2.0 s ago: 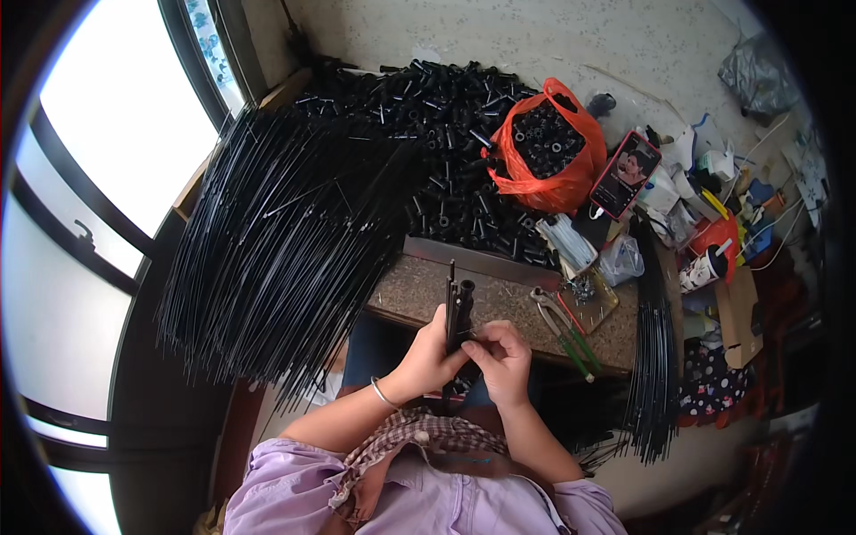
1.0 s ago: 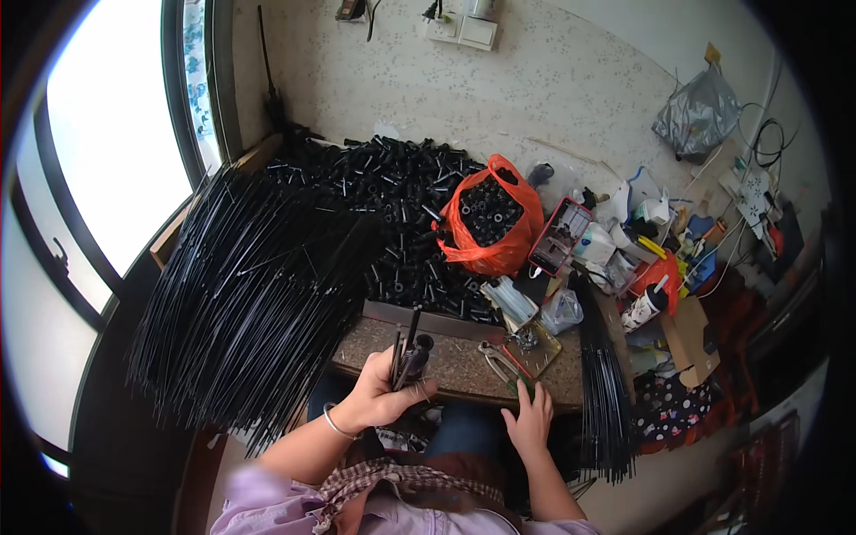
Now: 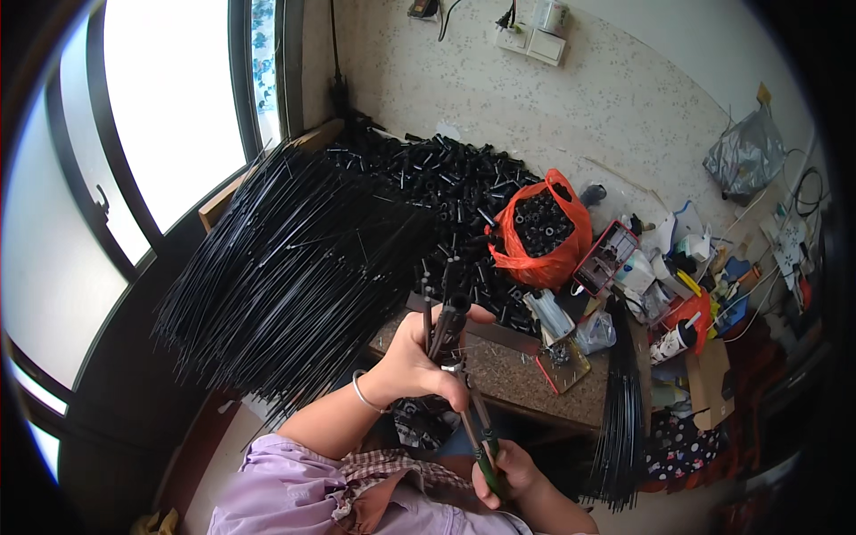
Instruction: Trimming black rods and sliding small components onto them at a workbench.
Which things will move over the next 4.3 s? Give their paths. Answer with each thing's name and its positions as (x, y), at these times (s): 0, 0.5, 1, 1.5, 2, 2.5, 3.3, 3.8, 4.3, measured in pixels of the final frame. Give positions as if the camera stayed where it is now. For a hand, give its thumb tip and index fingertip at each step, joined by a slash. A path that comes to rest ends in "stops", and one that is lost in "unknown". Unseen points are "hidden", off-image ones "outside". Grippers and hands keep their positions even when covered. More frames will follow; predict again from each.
green-handled pincers: (476, 425) (480, 423) (480, 414) (478, 410) (477, 408) (484, 401) (488, 386) (518, 372) (477, 420)
bundle of black umbrella ribs: (443, 334) (446, 334) (450, 328) (455, 322) (451, 324) (427, 331) (411, 319) (417, 318) (443, 319)
left hand: (462, 409)/(483, 318) (467, 416)/(483, 349) (478, 409)/(478, 333) (482, 402)/(480, 320) (478, 375)/(465, 342) (474, 380)/(467, 337) (436, 346)/(431, 328) (429, 350)/(437, 344) (455, 344)/(461, 334)
right hand: (503, 457)/(484, 467) (488, 478)/(466, 474) (467, 473)/(459, 458) (460, 464)/(451, 435) (480, 440)/(463, 404) (468, 421)/(475, 413) (488, 437)/(497, 407) (542, 408)/(540, 395) (512, 443)/(479, 462)

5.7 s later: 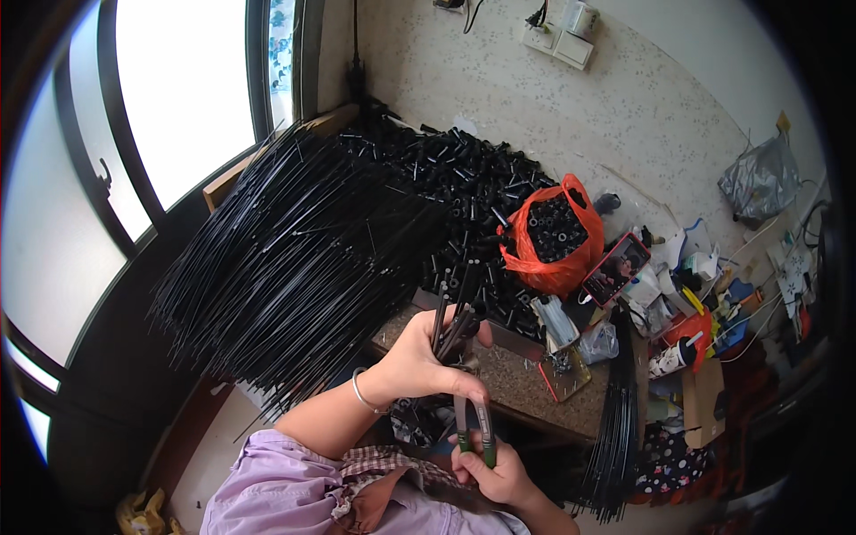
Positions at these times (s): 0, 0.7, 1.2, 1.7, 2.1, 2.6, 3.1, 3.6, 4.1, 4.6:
green-handled pincers: (472, 420) (461, 420) (547, 338) (601, 338) (591, 377) (577, 391) (483, 420) (493, 417) (485, 419) (496, 421)
bundle of black umbrella ribs: (453, 334) (460, 343) (461, 345) (492, 364) (498, 379) (491, 390) (452, 339) (460, 352) (447, 348) (456, 359)
left hand: (484, 399)/(478, 343) (503, 378)/(485, 351) (501, 383)/(492, 345) (518, 400)/(518, 367) (533, 415)/(529, 357) (519, 430)/(528, 369) (495, 387)/(485, 351) (492, 384)/(476, 366) (498, 383)/(476, 359) (506, 400)/(479, 370)
right hand: (477, 447)/(473, 429) (442, 449)/(438, 449) (554, 369)/(565, 359) (557, 361)/(566, 358) (521, 395)/(538, 386) (509, 397)/(535, 386) (484, 456)/(470, 424) (500, 455)/(492, 439) (482, 444)/(488, 412) (483, 445)/(486, 420)

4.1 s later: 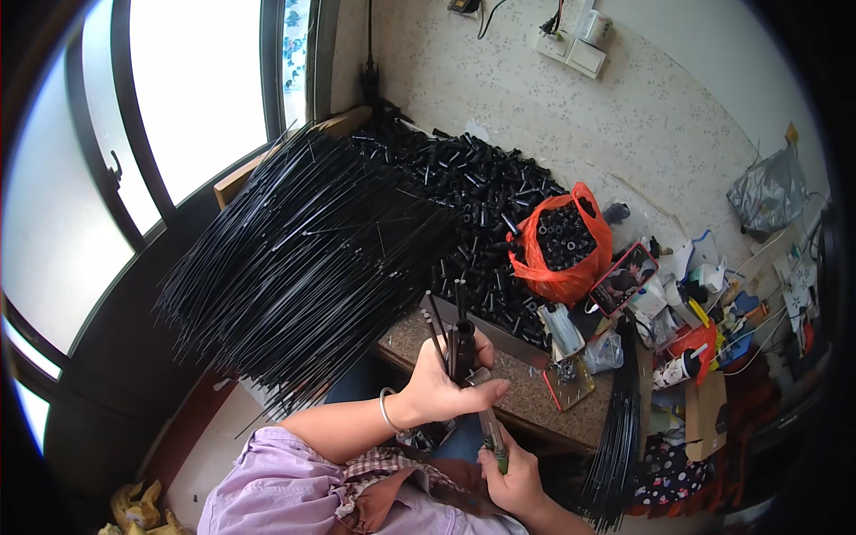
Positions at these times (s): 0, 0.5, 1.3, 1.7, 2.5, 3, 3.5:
green-handled pincers: (491, 425) (501, 428) (530, 393) (533, 394) (567, 406) stops
bundle of black umbrella ribs: (457, 353) (466, 365) (439, 358) (382, 346) (471, 435) (506, 404) (528, 394)
left hand: (507, 390)/(486, 365) (514, 407)/(488, 376) (474, 385)/(456, 379) (276, 234)/(300, 263) (455, 424)/(440, 424) (540, 388)/(529, 380) (553, 265)/(556, 261)
right hand: (487, 450)/(494, 419) (487, 451)/(492, 426) (529, 415)/(542, 414) (531, 418)/(551, 406) (557, 419)/(551, 409) (559, 385)/(558, 379) (583, 358)/(580, 352)

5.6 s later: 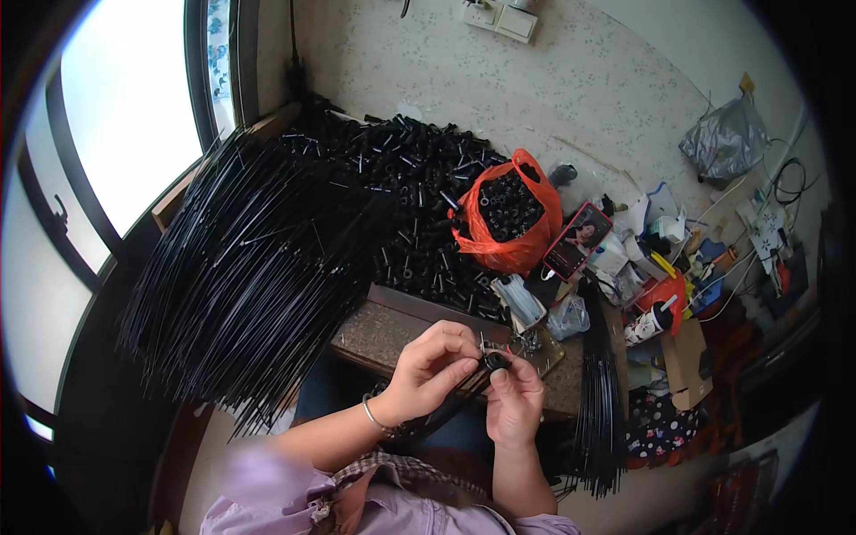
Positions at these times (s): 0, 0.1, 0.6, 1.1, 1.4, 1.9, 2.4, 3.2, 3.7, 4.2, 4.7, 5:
green-handled pincers: (530, 385) (530, 385) (530, 385) (530, 385) (530, 385) (490, 388) (472, 384) (458, 423) (462, 417) (462, 418) (442, 417) (537, 326)
bundle of black umbrella ribs: (448, 405) (444, 406) (443, 402) (435, 416) (450, 410) (437, 395) (397, 368) (421, 361) (438, 362) (424, 367) stops
small black plastic ring cap: (494, 362) (490, 360) (468, 380) (447, 381) (455, 390) (445, 384) (404, 356) (424, 347) (442, 349) (428, 354) (418, 357) (419, 354)
left hand: (478, 374)/(480, 367) (471, 367)/(472, 361) (475, 397)/(474, 372) (445, 387)/(454, 387) (465, 399)/(459, 384) (465, 392)/(473, 386) (407, 318)/(440, 318) (461, 369)/(463, 349) (475, 404)/(472, 355) (471, 398)/(460, 358) (465, 368)/(454, 355) (465, 376)/(455, 339)
right hand: (496, 371)/(499, 350) (496, 374)/(496, 352) (476, 392)/(483, 375) (458, 402)/(488, 370) (468, 409)/(478, 400) (484, 423)/(489, 402) (498, 431)/(502, 415) (457, 471)/(440, 464) (455, 469)/(443, 458) (462, 450)/(445, 423) (427, 451)/(424, 452) (523, 358)/(530, 353)

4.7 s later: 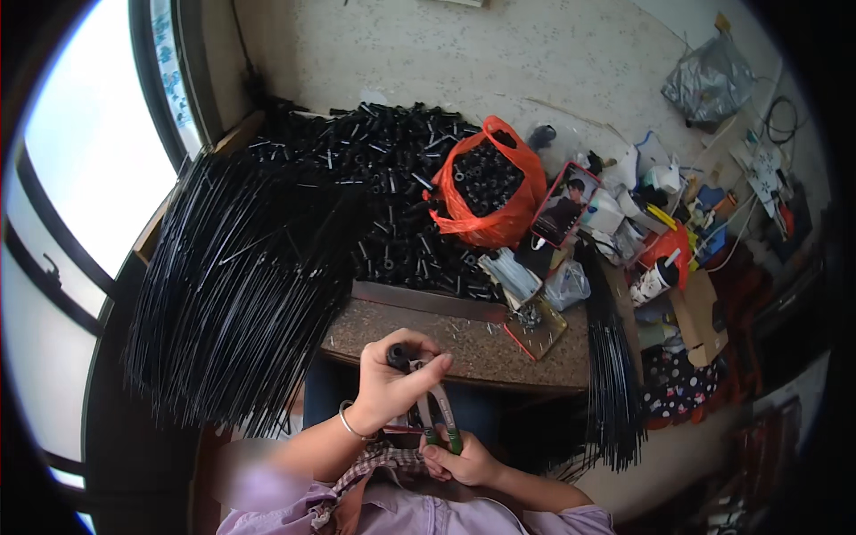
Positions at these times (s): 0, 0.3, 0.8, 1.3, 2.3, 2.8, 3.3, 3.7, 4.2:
green-handled pincers: (436, 412) (534, 300) (501, 310) (523, 295) (539, 342) (502, 338) (456, 413) (456, 404) (474, 359)
bundle of black umbrella ribs: (399, 366) (399, 362) (407, 351) (403, 364) (433, 387) (392, 374) (393, 369) (380, 362) (381, 363)
small black plastic ring cap: (399, 354) (398, 351) (406, 342) (403, 353) (437, 377) (392, 361) (393, 357) (380, 350) (382, 352)
left hand: (450, 361)/(437, 348) (451, 370)/(437, 330) (456, 360)/(445, 328) (451, 374)/(443, 347) (485, 401)/(467, 338) (444, 396)/(445, 320) (442, 373)/(435, 352) (438, 367)/(426, 346) (425, 353)/(426, 325)
right hand: (427, 447)/(425, 448) (524, 336)/(531, 329) (527, 323)/(527, 321) (536, 321)/(542, 311) (463, 387)/(482, 367) (476, 396)/(471, 394) (474, 451)/(451, 430) (460, 432)/(457, 396) (482, 391)/(484, 366)

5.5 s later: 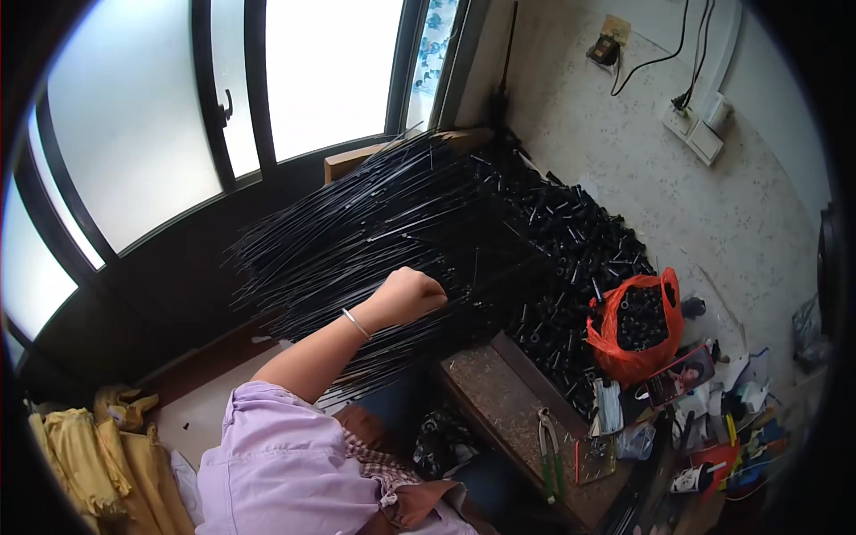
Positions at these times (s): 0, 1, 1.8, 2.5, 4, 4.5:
bundle of black umbrella ribs: hidden (408, 213) (661, 256) (600, 373) (589, 364) (538, 425)
left hand: (438, 301)/(437, 298) (414, 230)/(403, 224) (673, 269)/(662, 262) (331, 303)/(331, 292) (583, 412)/(591, 411) (513, 463)/(524, 460)
right hand: (639, 524)/(652, 524) (542, 458)/(549, 447) (557, 470)/(564, 459) (563, 433)/(555, 425) (520, 450)/(515, 434) (587, 374)/(549, 379)

